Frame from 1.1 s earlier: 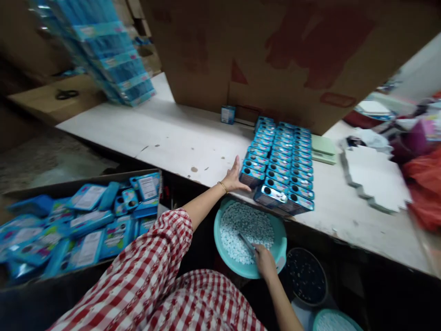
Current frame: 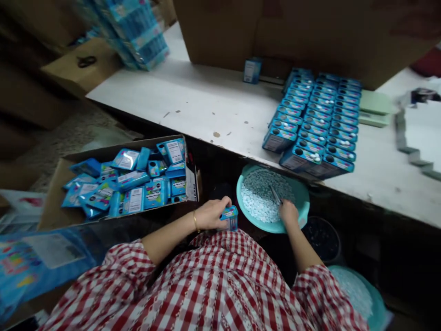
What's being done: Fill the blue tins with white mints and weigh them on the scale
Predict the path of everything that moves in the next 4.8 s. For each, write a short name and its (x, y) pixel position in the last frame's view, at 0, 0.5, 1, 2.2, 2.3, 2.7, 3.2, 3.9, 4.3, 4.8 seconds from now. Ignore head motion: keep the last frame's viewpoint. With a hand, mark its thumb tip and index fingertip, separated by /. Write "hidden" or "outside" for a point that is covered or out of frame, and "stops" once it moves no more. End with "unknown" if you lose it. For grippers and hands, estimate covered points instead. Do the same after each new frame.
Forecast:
metal scoop: (276, 195) (258, 202) (274, 201) (259, 201) (258, 206) (272, 201) (279, 193) (260, 206) (273, 195) (281, 195)
blue mint tin: (229, 218) (244, 204) (250, 182) (249, 182) (249, 182) (256, 184) (258, 186) (253, 182) (259, 188) (259, 187)
left hand: (226, 223)/(232, 210) (242, 200)/(236, 194) (249, 186)/(245, 176) (249, 188)/(244, 180) (248, 187)/(243, 179) (255, 188)/(254, 179) (256, 191)/(258, 182) (253, 188)/(251, 179) (257, 193)/(258, 184) (257, 192)/(258, 183)
right hand: (285, 204)/(281, 200) (265, 209)/(258, 206) (284, 210)/(277, 206) (268, 209)/(261, 207) (268, 212)/(260, 209) (282, 208)/(274, 204) (291, 197)/(284, 197) (273, 213)/(263, 211) (286, 202)/(276, 200) (293, 200)/(287, 199)

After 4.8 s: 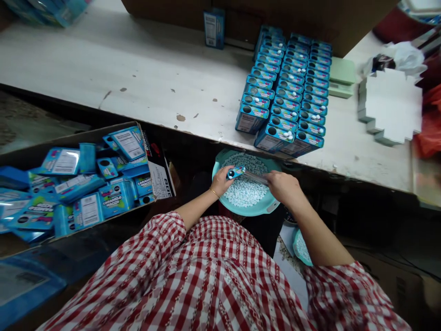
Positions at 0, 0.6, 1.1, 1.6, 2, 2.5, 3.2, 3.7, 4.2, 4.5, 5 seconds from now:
metal scoop: (256, 177) (240, 191) (247, 179) (250, 178) (242, 184) (247, 187) (249, 188) (251, 188) (261, 189) (250, 186) (252, 184)
blue mint tin: (235, 173) (229, 171) (234, 174) (236, 175) (231, 173) (231, 172) (237, 177) (232, 172) (235, 174) (237, 168) (249, 130)
left hand: (234, 178)/(234, 168) (230, 176)/(228, 167) (233, 179)/(233, 168) (234, 180)/(235, 171) (232, 179)/(229, 169) (232, 178)/(230, 168) (235, 183)/(236, 173) (235, 177)/(231, 169) (236, 180)/(236, 170) (233, 173)/(234, 160) (242, 135)/(241, 109)
right hand: (268, 181)/(262, 181) (248, 194)/(241, 194) (259, 184)/(250, 182) (261, 182)/(258, 181) (252, 189)/(247, 187) (257, 191)/(251, 190) (262, 192)/(253, 191) (262, 188)/(256, 183) (240, 186)/(235, 170) (259, 181)/(258, 166) (265, 189)/(259, 182)

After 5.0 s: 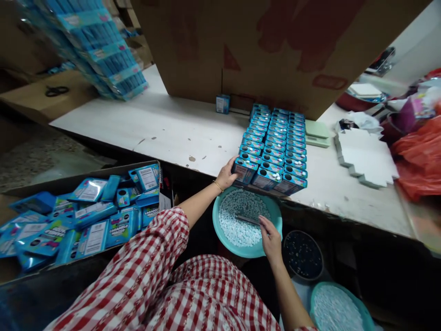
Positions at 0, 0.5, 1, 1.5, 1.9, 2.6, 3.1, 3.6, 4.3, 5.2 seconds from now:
metal scoop: (249, 220) (246, 218) (241, 220) (245, 221) (242, 216) (250, 216) (245, 210) (244, 217) (248, 217) (240, 217)
blue mint tin: (147, 177) (147, 177) (143, 171) (205, 251) (217, 223) (226, 201) (238, 210) (225, 206) (229, 204) (225, 206)
left hand: (239, 174)/(238, 155) (176, 174)/(169, 164) (148, 175)/(136, 167) (201, 272)/(207, 248) (219, 218)/(217, 214) (229, 208)/(226, 197) (236, 216)/(239, 205) (229, 212)/(226, 202) (231, 209)/(230, 199) (228, 212)/(225, 202)
right hand: (261, 225)/(255, 218) (257, 223)/(255, 219) (248, 228)/(246, 225) (251, 226)/(249, 224) (249, 225)/(245, 225) (259, 226)/(252, 220) (253, 213)/(249, 215) (253, 220)/(248, 220) (258, 224)/(251, 221) (249, 223)/(245, 222)

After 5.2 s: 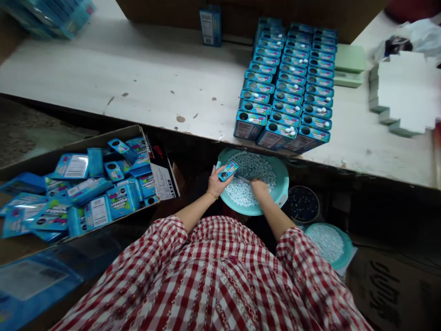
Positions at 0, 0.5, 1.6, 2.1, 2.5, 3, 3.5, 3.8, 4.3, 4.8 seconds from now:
metal scoop: (245, 180) (246, 189) (255, 178) (242, 189) (250, 181) (259, 179) (242, 191) (247, 189) (251, 183) (257, 186)
blue mint tin: (228, 171) (226, 169) (231, 173) (230, 170) (236, 173) (236, 174) (232, 174) (231, 172) (238, 175) (229, 179)
left hand: (232, 177)/(228, 167) (232, 174)/(227, 165) (235, 178)/(232, 167) (233, 175)/(230, 166) (236, 179)/(236, 167) (237, 179)/(236, 168) (235, 179)/(233, 168) (235, 177)/(231, 167) (236, 181)/(237, 169) (231, 185)/(232, 170)
right hand: (255, 185)/(250, 185) (261, 192)/(250, 192) (264, 183)/(258, 180) (258, 193)/(247, 193) (265, 187)/(254, 185) (269, 184)/(263, 183) (250, 192)/(244, 191) (260, 193)/(252, 190) (262, 185)/(257, 185) (270, 192)/(264, 189)

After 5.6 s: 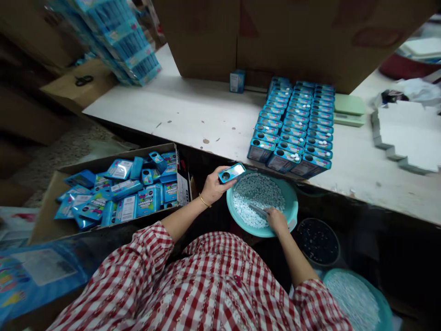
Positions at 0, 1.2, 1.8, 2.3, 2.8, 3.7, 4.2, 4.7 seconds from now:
metal scoop: (258, 211) hidden (250, 206) (256, 206) (277, 198) (274, 194) (259, 193) (275, 187)
blue mint tin: (232, 174) (241, 126) stops
blue mint tin: hidden (169, 174) (206, 188) (223, 192) (244, 188) (247, 193) (247, 202) (233, 194)
left hand: (235, 180)/(231, 169) (173, 180)/(167, 165) (192, 184)/(198, 184) (223, 196)/(220, 186) (238, 185)/(239, 184) (241, 191)/(241, 187) (247, 204)/(246, 186) (236, 196)/(233, 189)

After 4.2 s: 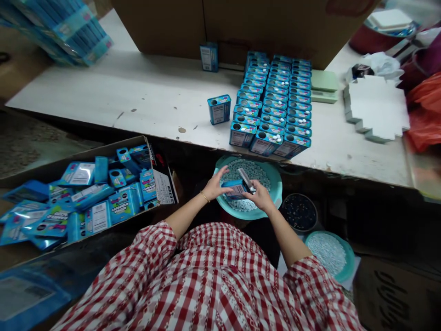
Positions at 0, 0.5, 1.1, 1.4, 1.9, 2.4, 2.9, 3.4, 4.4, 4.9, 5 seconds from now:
metal scoop: (245, 178) (261, 170) (251, 180) (237, 192) (249, 186) (247, 175) (248, 181) (241, 192) (250, 181) (248, 189) (248, 190)
blue mint tin: (234, 189) (219, 183) (220, 181) (221, 181) (223, 168) (236, 178) (228, 175) (227, 172) (229, 178) (228, 174) (228, 174)
left hand: (234, 192)/(232, 174) (222, 185)/(218, 178) (223, 183)/(218, 178) (224, 183)/(219, 178) (224, 175)/(219, 167) (235, 182)/(235, 174) (227, 182)/(223, 173) stops
right hand: (241, 192)/(245, 185) (263, 180)/(261, 175) (256, 189)/(253, 185) (244, 198)/(238, 196) (255, 190)/(250, 191) (255, 176)/(252, 176) (258, 188)/(253, 186) (252, 198)/(245, 196) (261, 185)/(255, 182) unknown

